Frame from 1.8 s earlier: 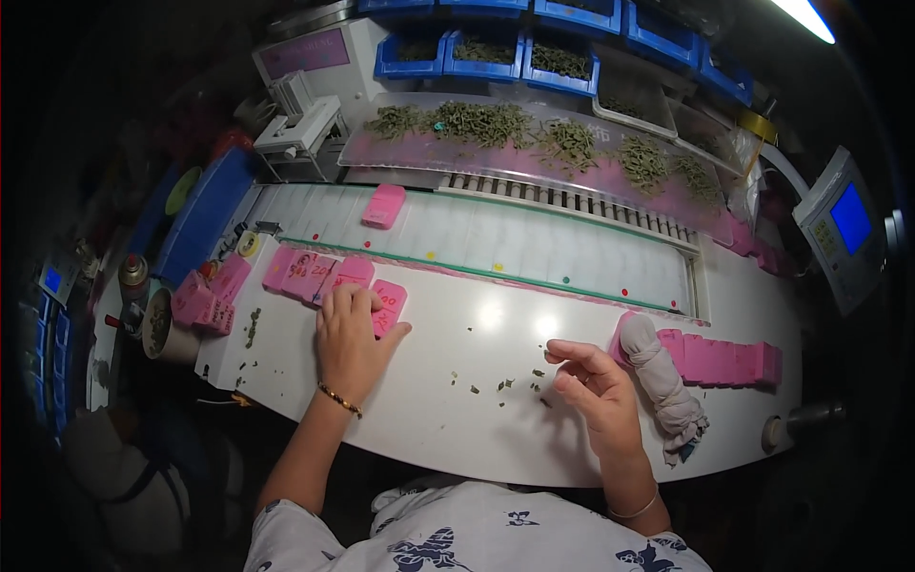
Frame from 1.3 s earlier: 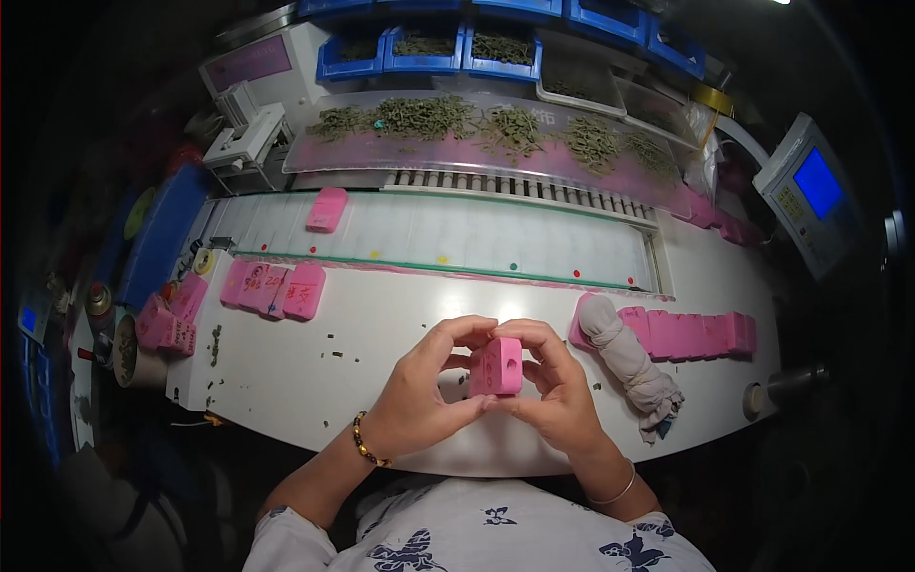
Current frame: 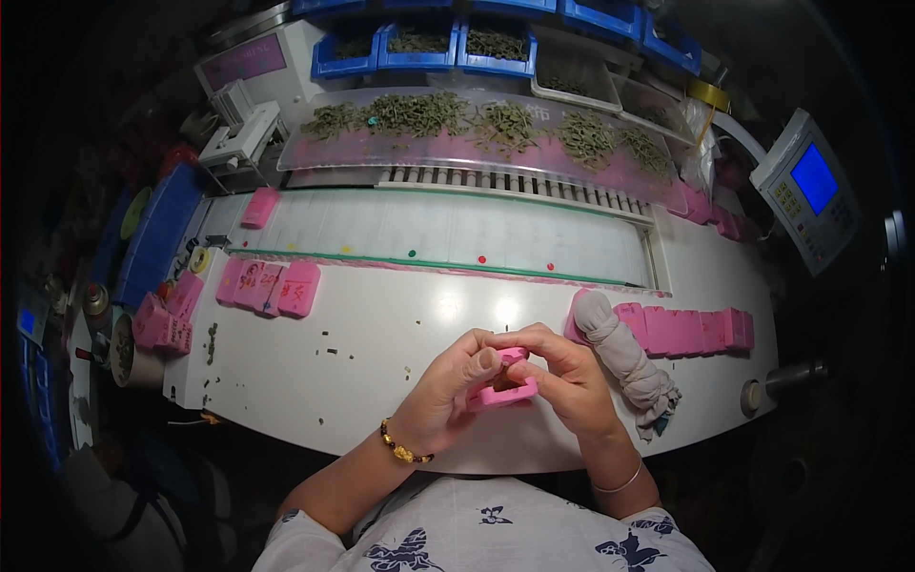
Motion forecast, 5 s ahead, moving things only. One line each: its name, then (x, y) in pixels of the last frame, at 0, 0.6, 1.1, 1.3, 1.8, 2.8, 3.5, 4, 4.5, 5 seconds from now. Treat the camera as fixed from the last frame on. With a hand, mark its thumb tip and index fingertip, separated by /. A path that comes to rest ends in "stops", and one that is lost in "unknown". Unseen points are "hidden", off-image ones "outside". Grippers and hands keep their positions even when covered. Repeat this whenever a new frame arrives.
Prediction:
pink rubber mold with yellow cavity: (502, 380) (474, 392) (477, 391) (478, 390) (480, 392) (476, 388) (479, 389) (464, 376) (475, 406) (487, 392)
pink and yellow U-shaped mold insert: hidden hidden hidden hidden hidden hidden hidden (472, 391) (513, 355) (495, 348)
green branched wax casting: hidden hidden hidden hidden hidden (475, 372) (482, 373) (472, 384) (518, 361) (508, 344)
left hand: (484, 344)/(511, 346) (470, 337)/(456, 356) (475, 337)/(462, 361) (476, 335)/(463, 361) (477, 328)/(469, 355) (475, 330)/(466, 340) (471, 333)/(467, 330) (442, 316)/(449, 314) (502, 354)/(501, 349) (483, 327)/(479, 329)
right hand: (513, 384)/(496, 341) (501, 379)/(495, 359) (501, 373)/(503, 363) (500, 375)/(503, 366) (493, 379)/(493, 351) (487, 401)/(486, 389) (496, 382)/(504, 370) (498, 400)/(504, 385) (531, 353)/(536, 346) (528, 345)/(532, 336)

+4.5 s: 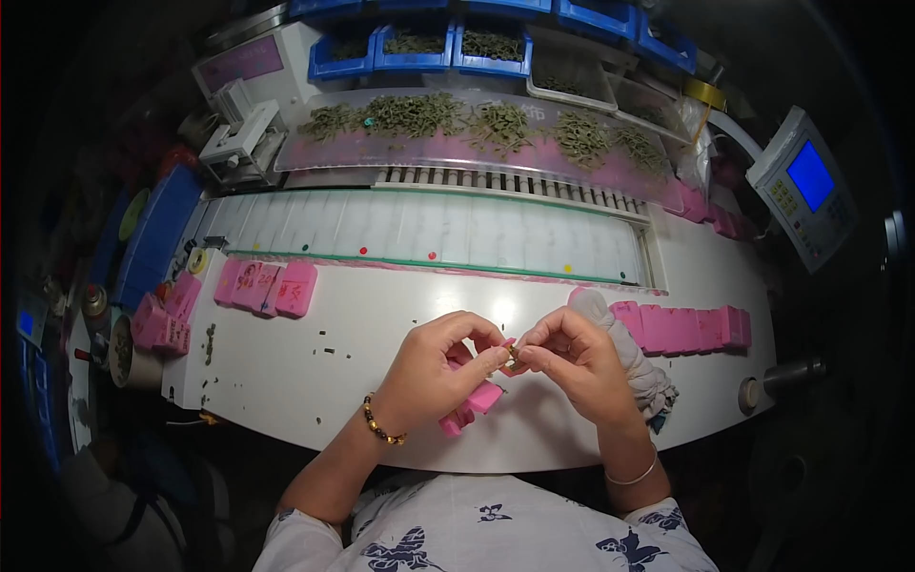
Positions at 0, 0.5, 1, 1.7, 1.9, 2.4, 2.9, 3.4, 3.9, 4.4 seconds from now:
pink rubber mold with yellow cavity: (470, 405) (482, 390) (483, 395) (481, 402) (480, 400) (486, 405) (487, 419) (474, 399) (459, 419) (456, 411)
pink and yellow U-shaped mold insert: (508, 353) (490, 346) (494, 346) (504, 330) (501, 330) (493, 332) (504, 356) (474, 334) (482, 368) (484, 378)
green branched wax casting: (513, 359) (502, 342) (512, 335) (514, 338) (513, 337) (506, 329) (509, 327) (501, 341) (554, 311) (498, 349)
left hand: (497, 352)/(496, 347) (478, 326)/(474, 328) (472, 323)/(476, 325) (489, 345)/(488, 343) (488, 345)/(486, 345) (485, 346)/(488, 343) (493, 371)/(494, 366) (463, 335)/(465, 334) (468, 367)/(467, 368) (483, 357)/(481, 345)
right hand: (526, 351)/(531, 344) (523, 343)/(527, 334) (533, 330)/(538, 326) (506, 347)/(511, 334) (504, 347)/(505, 344) (515, 330)/(505, 335) (522, 323)/(509, 330) (508, 351)/(501, 353) (552, 316)/(548, 316) (509, 357)/(516, 342)

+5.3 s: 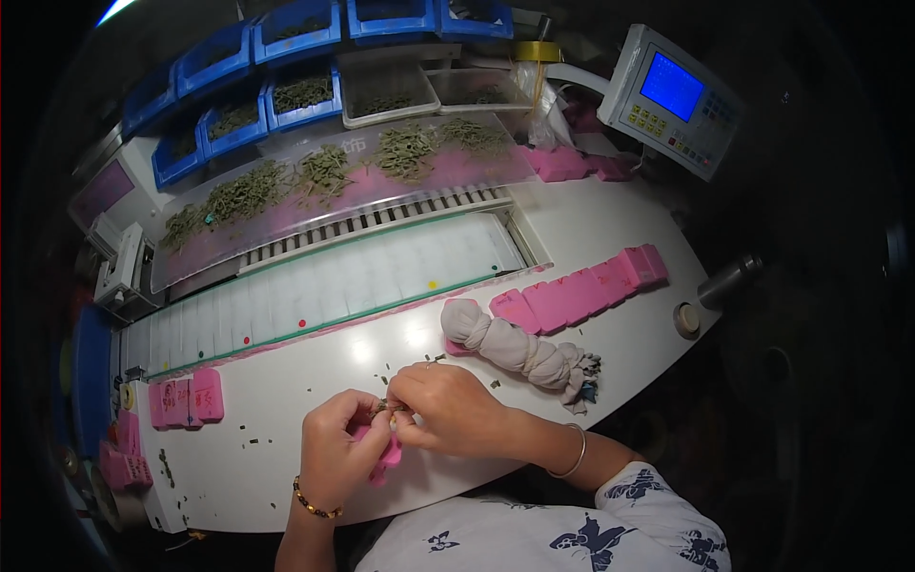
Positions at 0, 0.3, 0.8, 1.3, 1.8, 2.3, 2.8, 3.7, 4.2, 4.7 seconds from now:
pink rubber mold with yellow cavity: (380, 450) (373, 444) (382, 440) (393, 434) (379, 428) (374, 444) (354, 452) (158, 468) (387, 390) (342, 394)
green branched wax casting: (383, 408) (369, 398) (365, 385) (370, 385) (368, 387) (377, 366) (343, 393) hidden hidden hidden
left hand: (383, 414)/(382, 417) (366, 398)/(365, 401) (364, 383)/(365, 381) (372, 387)/(369, 380) (368, 391)/(362, 380) (367, 401)/(344, 361) (340, 403)/(336, 396) (112, 425)/(121, 410) (347, 356)/(408, 355) (299, 340)/(364, 346)
right hand: (404, 417)/(408, 406) (400, 384)/(408, 377) (393, 388)/(395, 377) (416, 351)/(415, 360) (391, 370)/(387, 378) (397, 365)/(404, 363) (379, 385)/(387, 381) (386, 407)/(370, 384) (414, 414)/(375, 403) (466, 367)/(441, 336)

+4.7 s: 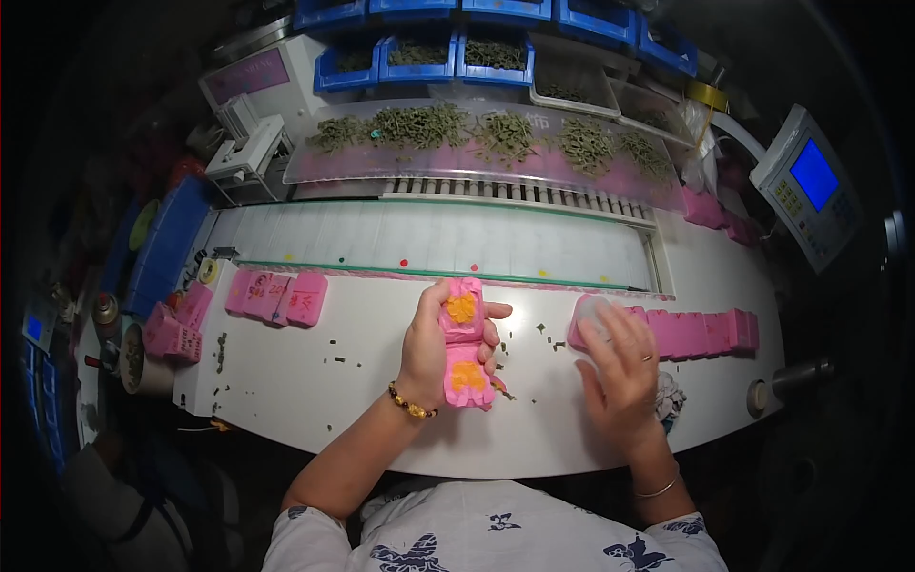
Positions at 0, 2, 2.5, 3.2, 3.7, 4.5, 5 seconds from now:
pink rubber mold with yellow cavity: (465, 345) (427, 329) (401, 338) (419, 342) (429, 350) (471, 366) (493, 381)
pink and yellow U-shaped mold insert: (497, 383) hidden hidden (495, 383) (499, 370) (511, 363) (493, 356)
gray rolled cloth pouch: (629, 365) (529, 396) (553, 404) (633, 340) stops
left hand: (445, 279)/(503, 307) (359, 328)/(425, 261) (326, 316)/(381, 269) (374, 287)/(423, 297) (386, 293)/(440, 314) (436, 305)/(483, 331) (457, 317)/(509, 344)
right hand: (591, 361)/(588, 324) (530, 409)/(491, 360) (531, 417)/(494, 389) (497, 399)/(511, 374) (501, 380)/(506, 370) (536, 352)/(528, 335) (513, 361)/(513, 342)

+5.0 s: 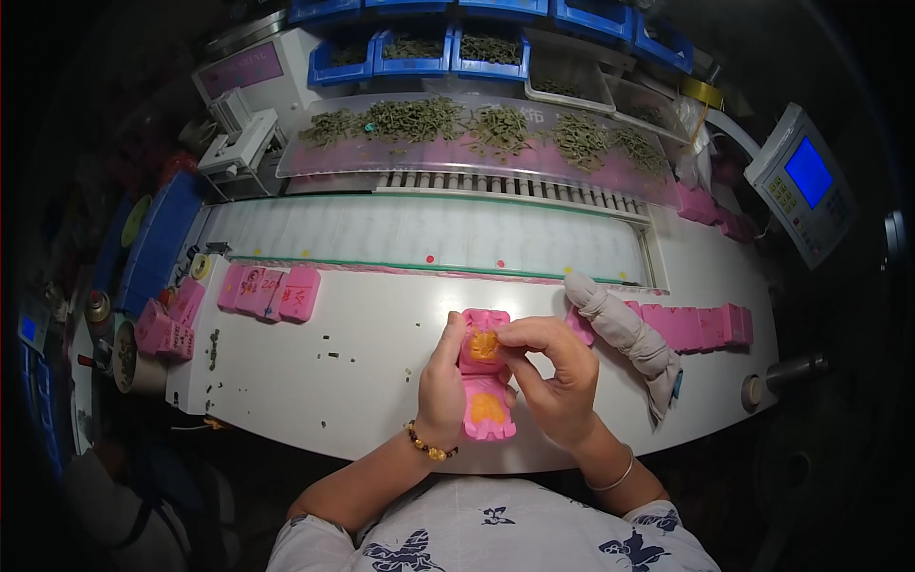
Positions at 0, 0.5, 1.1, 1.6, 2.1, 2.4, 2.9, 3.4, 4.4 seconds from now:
pink rubber mold with yellow cavity: (486, 376) (493, 391) (500, 384) (528, 345) (510, 352) (511, 353) (519, 352) (505, 353) (508, 356)
pink and yellow U-shaped mold insert: (486, 350) (500, 359) (501, 362) (528, 341) (514, 333) (512, 330) (515, 339) (501, 340) (505, 333)
left hand: (449, 311)/(501, 338) (470, 326)/(508, 350) (474, 322)/(516, 347) (497, 330)/(508, 330) (493, 332)/(497, 306) (497, 343)/(490, 302) (506, 351)/(497, 306) (495, 347)/(489, 305) (498, 352)/(486, 298)
right hand: (506, 356)/(506, 336) (503, 363)/(508, 337) (505, 361)/(506, 349) (536, 333)/(535, 324) (514, 349)/(522, 328) (521, 344)/(521, 321) (533, 334)/(526, 322) (519, 341)/(513, 322) (507, 354)/(509, 322)

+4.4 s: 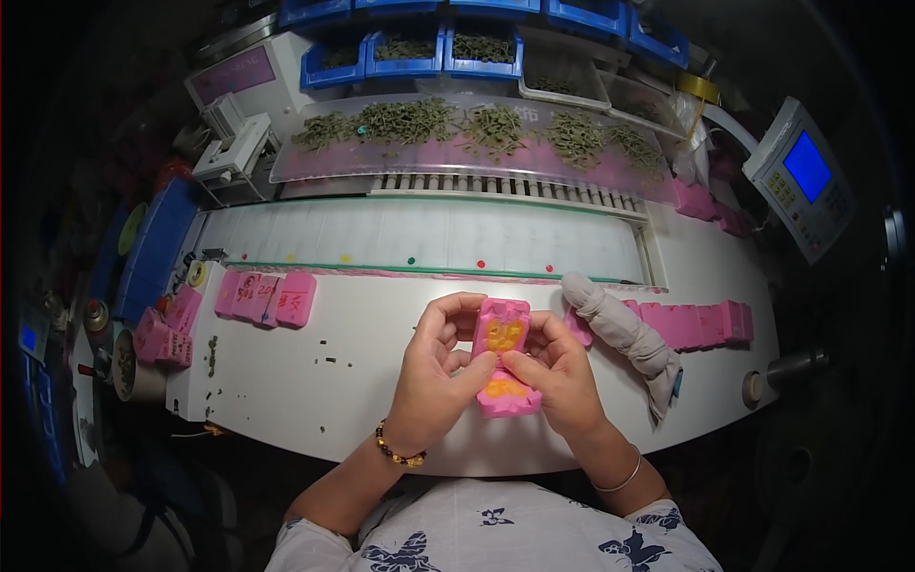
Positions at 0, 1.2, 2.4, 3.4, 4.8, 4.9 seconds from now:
pink and yellow U-shaped mold insert: (502, 336) (503, 351) (505, 358) (507, 361) hidden hidden
left hand: (494, 356)/(482, 301) (496, 367)/(483, 309) (496, 370)/(482, 319) (498, 356)/(491, 320) (489, 351)/(492, 334) (474, 335)/(489, 331)
right hand: (505, 357)/(506, 324) (507, 365)/(507, 329) (518, 359)/(511, 331) (515, 361)/(512, 339) (523, 347)/(510, 322) (524, 343)/(509, 316)

